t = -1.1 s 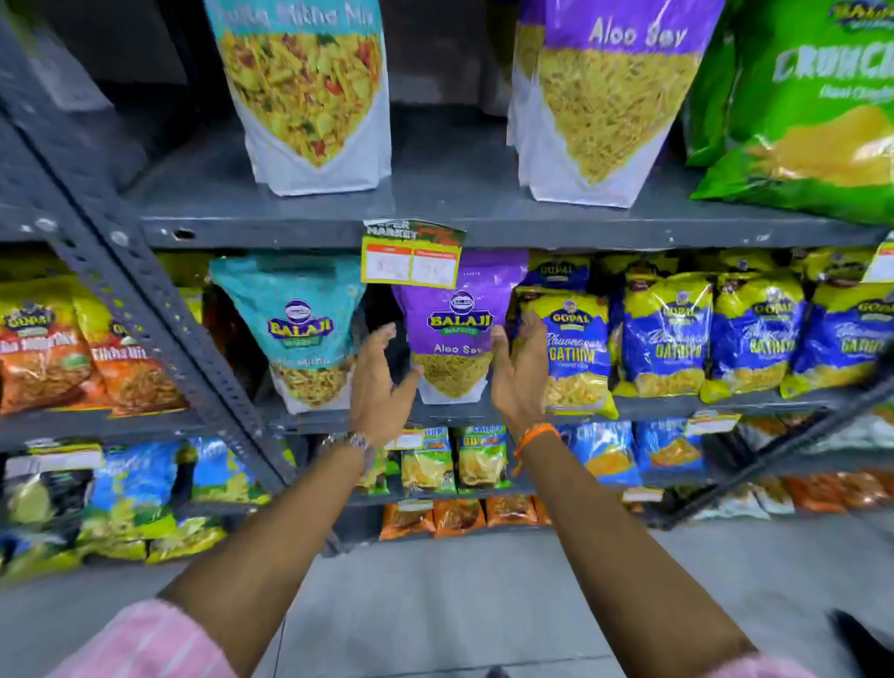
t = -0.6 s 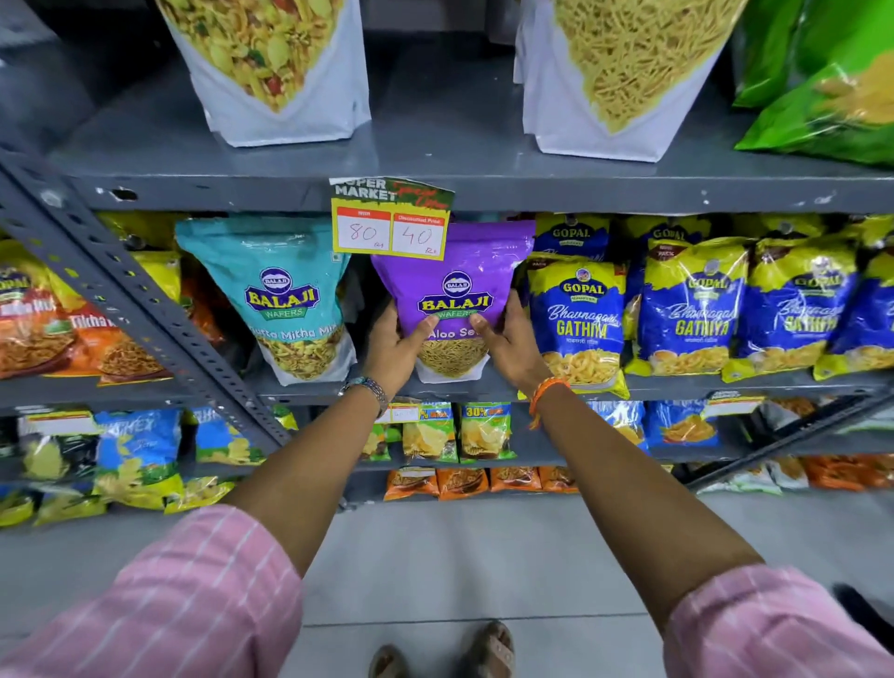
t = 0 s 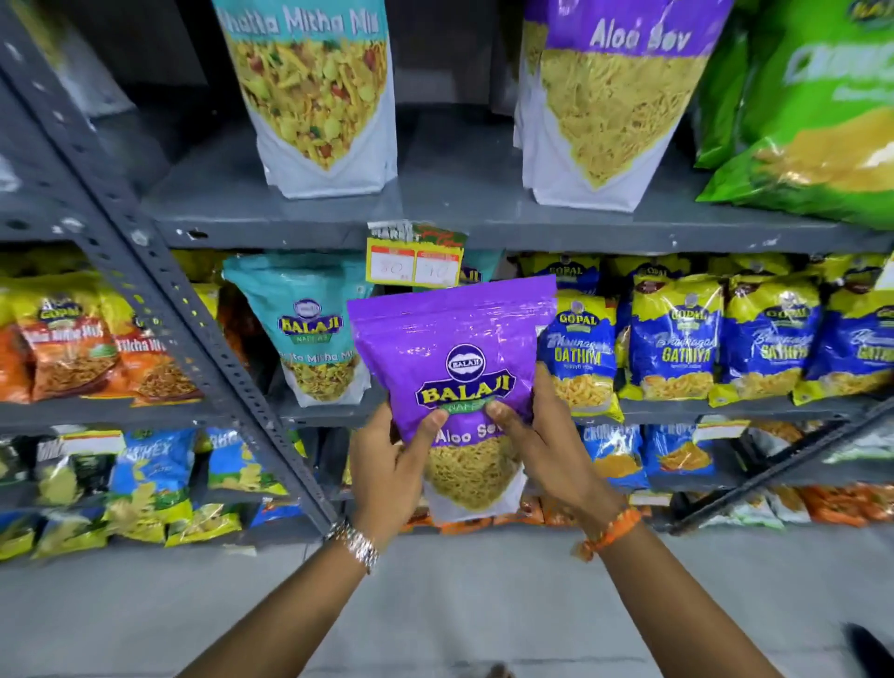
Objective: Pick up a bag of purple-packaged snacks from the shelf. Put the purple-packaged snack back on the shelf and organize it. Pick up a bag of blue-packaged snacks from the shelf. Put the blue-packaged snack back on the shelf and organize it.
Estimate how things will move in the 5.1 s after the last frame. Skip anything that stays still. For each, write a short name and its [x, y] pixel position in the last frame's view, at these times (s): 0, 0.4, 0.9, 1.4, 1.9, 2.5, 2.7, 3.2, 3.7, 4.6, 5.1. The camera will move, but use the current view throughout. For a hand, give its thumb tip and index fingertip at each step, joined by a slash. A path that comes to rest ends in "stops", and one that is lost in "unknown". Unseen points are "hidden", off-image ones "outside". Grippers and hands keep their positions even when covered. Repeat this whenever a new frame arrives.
purple Balaji Aloo Sev bag: [462, 401] [481, 163] outside [465, 23] stops
teal Balaji Khatta Mitha Mix bag: [313, 63] [313, 63] [313, 63] [313, 63] [312, 36] [250, 43] [226, 30] [335, 343] [458, 386] [447, 334] [449, 336]
left hand: [439, 408]/[433, 401] [433, 137]/[419, 135] outside [349, 42]/outside [327, 133]/[271, 91] [262, 147]/[185, 124] [236, 152]/[142, 111] [321, 477]/[278, 372] [466, 457]/[437, 414] [450, 387]/[422, 343] [450, 392]/[418, 348]
right hand: [490, 400]/[501, 369] [527, 137]/[546, 93] outside [496, 37]/outside [397, 140]/[415, 74] [288, 114]/[292, 79] [279, 125]/[269, 88] [344, 420]/[365, 349] [479, 441]/[480, 404] [470, 373]/[484, 343] [468, 376]/[489, 341]

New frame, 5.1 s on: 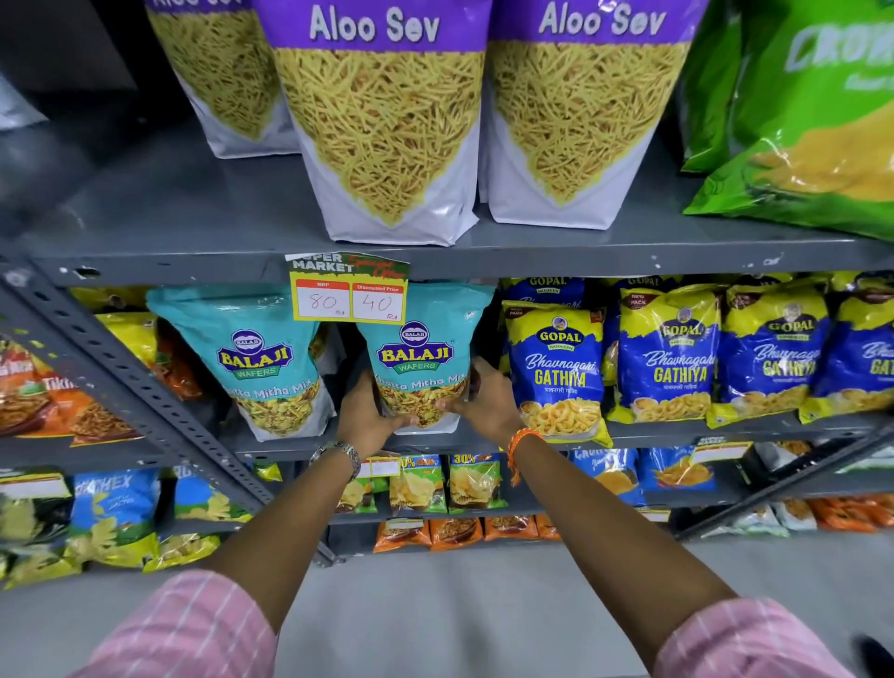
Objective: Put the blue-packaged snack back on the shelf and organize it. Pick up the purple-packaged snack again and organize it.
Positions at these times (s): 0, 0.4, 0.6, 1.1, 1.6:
purple Balaji Aloo Sev bag: [383, 77] [383, 77] [383, 77] [402, 68] [234, 59]
left hand: [418, 422]/[383, 373] [342, 392]/[330, 371] [287, 261]/[241, 220] [332, 143]/[322, 95] [131, 137]/[118, 95]
right hand: [437, 405]/[461, 363] [492, 327]/[517, 312] [457, 206]/[497, 163] [391, 156]/[449, 106] [216, 167]/[233, 94]

